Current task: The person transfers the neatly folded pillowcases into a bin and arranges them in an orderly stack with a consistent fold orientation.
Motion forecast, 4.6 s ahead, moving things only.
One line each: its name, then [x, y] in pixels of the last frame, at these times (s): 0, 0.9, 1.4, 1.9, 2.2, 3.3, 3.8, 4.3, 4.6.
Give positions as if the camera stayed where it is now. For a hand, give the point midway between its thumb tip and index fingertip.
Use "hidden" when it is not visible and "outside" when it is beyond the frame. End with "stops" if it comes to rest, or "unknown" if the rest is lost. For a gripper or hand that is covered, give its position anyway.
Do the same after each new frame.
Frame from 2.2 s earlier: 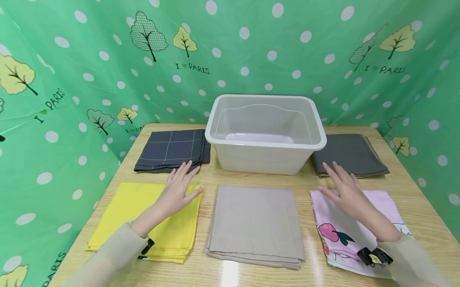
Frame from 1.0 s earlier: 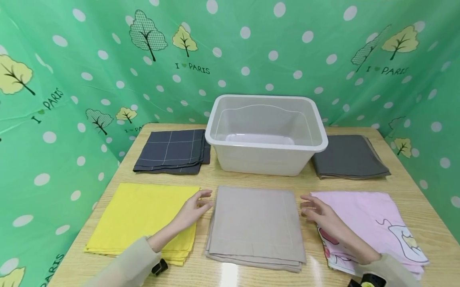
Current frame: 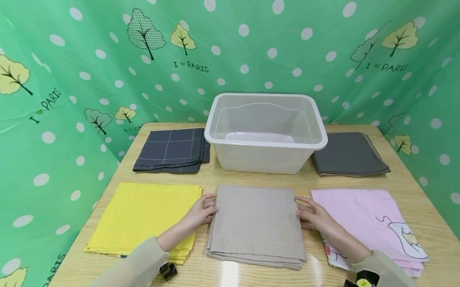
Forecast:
beige folded pillowcase: [257, 224] [257, 224] [258, 223] [259, 217] [260, 213] [265, 204] [268, 199] [271, 186] [271, 175]
left hand: [214, 203] [217, 205] [217, 202] [216, 198] [216, 194] [214, 182] [213, 176] [212, 163] [214, 153]
right hand: [295, 205] [288, 210] [290, 207] [293, 201] [295, 197] [302, 185] [307, 178] [311, 164] [312, 153]

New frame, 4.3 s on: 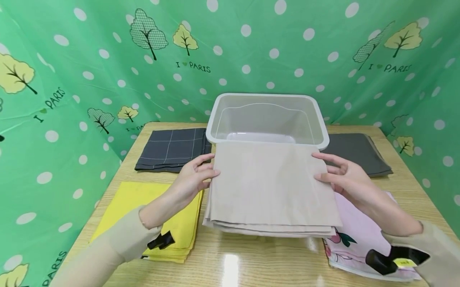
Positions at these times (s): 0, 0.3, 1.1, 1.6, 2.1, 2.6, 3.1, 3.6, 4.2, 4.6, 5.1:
beige folded pillowcase: [272, 187] [272, 176] [273, 152] [275, 138] [275, 125] [273, 116] [271, 114] [268, 114] [268, 117] [270, 118] [263, 135]
left hand: [214, 163] [215, 153] [220, 131] [225, 117] [227, 104] [228, 95] [227, 93] [226, 95] [227, 98] stops
right hand: [312, 165] [313, 154] [310, 132] [311, 117] [308, 106] [305, 100] [303, 97] [301, 97] [300, 101] [301, 104] [304, 103]

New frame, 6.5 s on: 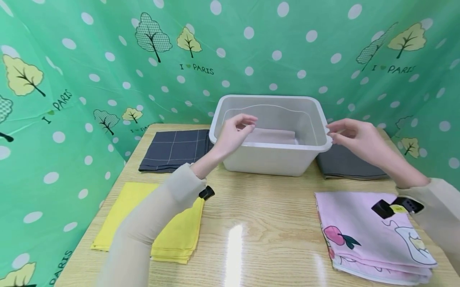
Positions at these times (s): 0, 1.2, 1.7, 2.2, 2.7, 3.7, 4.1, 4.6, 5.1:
left hand: [253, 122] [286, 175] [296, 191] [301, 204] [306, 211] [319, 214] [322, 215] [325, 218] [323, 220]
right hand: [328, 132] [379, 169] [392, 186] [398, 197] [409, 205] [406, 210] stops

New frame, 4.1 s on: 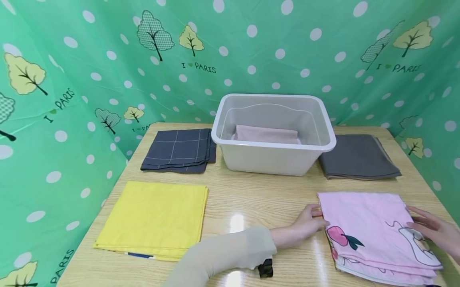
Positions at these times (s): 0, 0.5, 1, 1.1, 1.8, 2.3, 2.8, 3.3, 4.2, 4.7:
pink cartoon-print pillowcase: [374, 234] [371, 236] [369, 236] [369, 236] [366, 235] [362, 231] [355, 226] [346, 221] [327, 214] [314, 209]
left hand: [326, 216] [329, 218] [326, 221] [326, 221] [325, 218] [322, 214] [314, 210] [305, 208] [285, 199] [270, 193]

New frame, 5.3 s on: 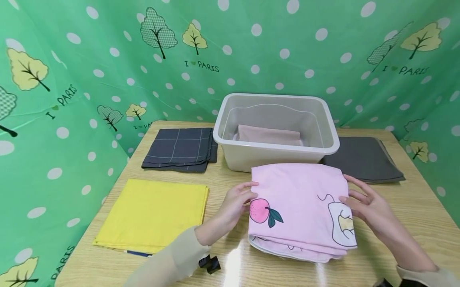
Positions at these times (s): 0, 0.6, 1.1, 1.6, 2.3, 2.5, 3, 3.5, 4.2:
pink cartoon-print pillowcase: [300, 208] [293, 203] [293, 196] [293, 181] [290, 160] [289, 157] [288, 147] [286, 136] [282, 122]
left hand: [256, 191] [247, 186] [244, 180] [243, 164] [243, 142] [242, 137] [243, 126] [244, 113] [243, 103]
right hand: [343, 188] [338, 181] [336, 173] [336, 157] [329, 136] [327, 132] [323, 124] [321, 115] [317, 105]

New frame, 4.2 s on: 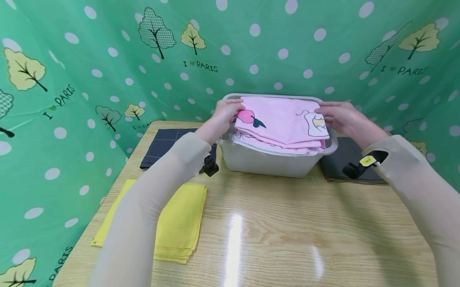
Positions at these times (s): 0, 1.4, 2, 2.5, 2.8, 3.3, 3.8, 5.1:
pink cartoon-print pillowcase: [280, 123] [279, 120] [275, 129] [276, 133] stops
left hand: [242, 103] [239, 104] [239, 104] [251, 106] [257, 109] [269, 117] [285, 130] [321, 175]
right hand: [315, 106] [311, 104] [313, 105] [314, 107] [317, 110] [329, 118] [345, 125] [377, 145]

